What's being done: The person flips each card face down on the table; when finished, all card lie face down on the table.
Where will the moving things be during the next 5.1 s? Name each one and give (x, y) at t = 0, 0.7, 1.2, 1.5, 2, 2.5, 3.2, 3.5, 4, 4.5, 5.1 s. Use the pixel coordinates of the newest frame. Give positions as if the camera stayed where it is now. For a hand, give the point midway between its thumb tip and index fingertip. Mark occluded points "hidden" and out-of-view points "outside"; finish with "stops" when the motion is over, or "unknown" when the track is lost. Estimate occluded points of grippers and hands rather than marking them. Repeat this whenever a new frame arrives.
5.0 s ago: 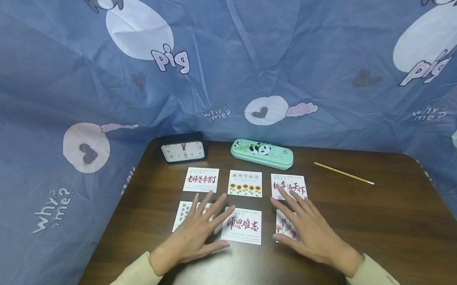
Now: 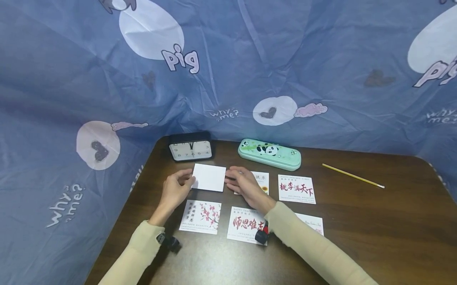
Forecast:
left hand: (192, 172) (189, 172) (189, 171) (195, 170) (216, 173) (230, 176) (236, 178) stops
right hand: (228, 168) (229, 169) (231, 169) (242, 169) (266, 168) (274, 175) (274, 180) stops

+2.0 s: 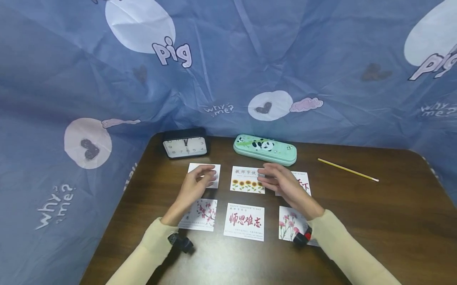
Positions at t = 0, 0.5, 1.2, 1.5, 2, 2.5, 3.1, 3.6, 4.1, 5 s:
left hand: (211, 169) (226, 172) (231, 175) (232, 176) (232, 176) (233, 175) (234, 175) (244, 175) (248, 175) (233, 171)
right hand: (262, 165) (270, 171) (269, 176) (269, 177) (269, 178) (269, 177) (271, 175) (258, 176) (250, 176) (260, 172)

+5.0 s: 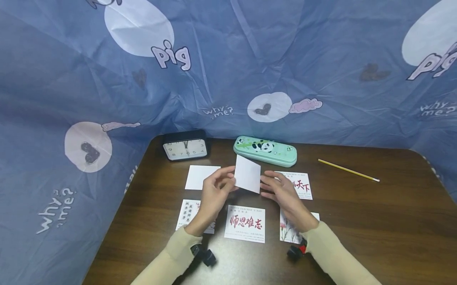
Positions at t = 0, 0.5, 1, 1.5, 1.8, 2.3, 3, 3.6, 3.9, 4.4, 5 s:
left hand: (233, 173) (231, 178) (233, 180) (232, 182) (232, 182) (232, 183) (254, 182) (270, 181) (273, 184) stops
right hand: (260, 173) (267, 172) (267, 173) (266, 174) (265, 174) (266, 174) (287, 177) (308, 179) (312, 182) (312, 186) (310, 187)

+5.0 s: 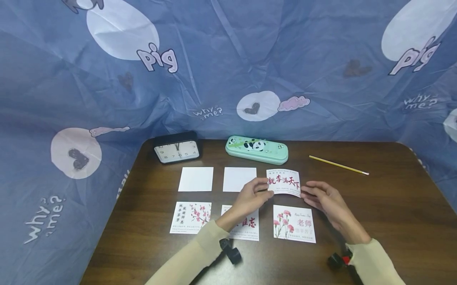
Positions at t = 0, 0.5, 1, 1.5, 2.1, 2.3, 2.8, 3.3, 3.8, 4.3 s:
left hand: (267, 183) (268, 183) (268, 184) (269, 184) (273, 185) (275, 182) (280, 174) (270, 170) (266, 177) (267, 183)
right hand: (301, 183) (305, 182) (302, 182) (300, 182) (302, 177) (298, 176) (282, 177) (289, 174) (299, 174) (303, 175)

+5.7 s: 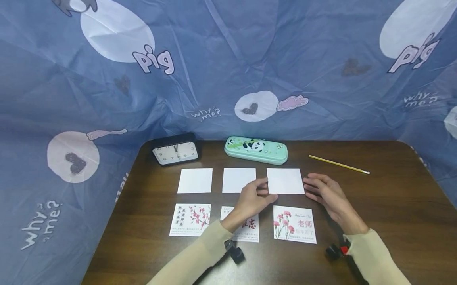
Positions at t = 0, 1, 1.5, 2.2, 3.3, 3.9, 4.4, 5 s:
left hand: (268, 184) (208, 197) (179, 201) (177, 205) (180, 207) (187, 211) (195, 213) (177, 207)
right hand: (302, 175) (247, 194) (216, 211) (210, 216) (212, 215) (207, 209) (197, 213) (205, 208)

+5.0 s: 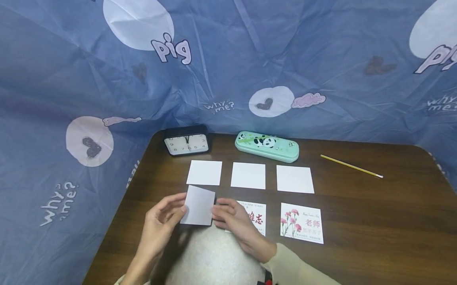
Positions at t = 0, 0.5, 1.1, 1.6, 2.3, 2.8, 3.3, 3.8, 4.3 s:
left hand: (187, 198) (179, 198) (181, 202) (176, 200) (174, 200) (194, 200) (218, 208) (226, 211) (228, 212)
right hand: (214, 201) (221, 201) (221, 204) (221, 204) (222, 207) (237, 204) (263, 204) (274, 210) (272, 214)

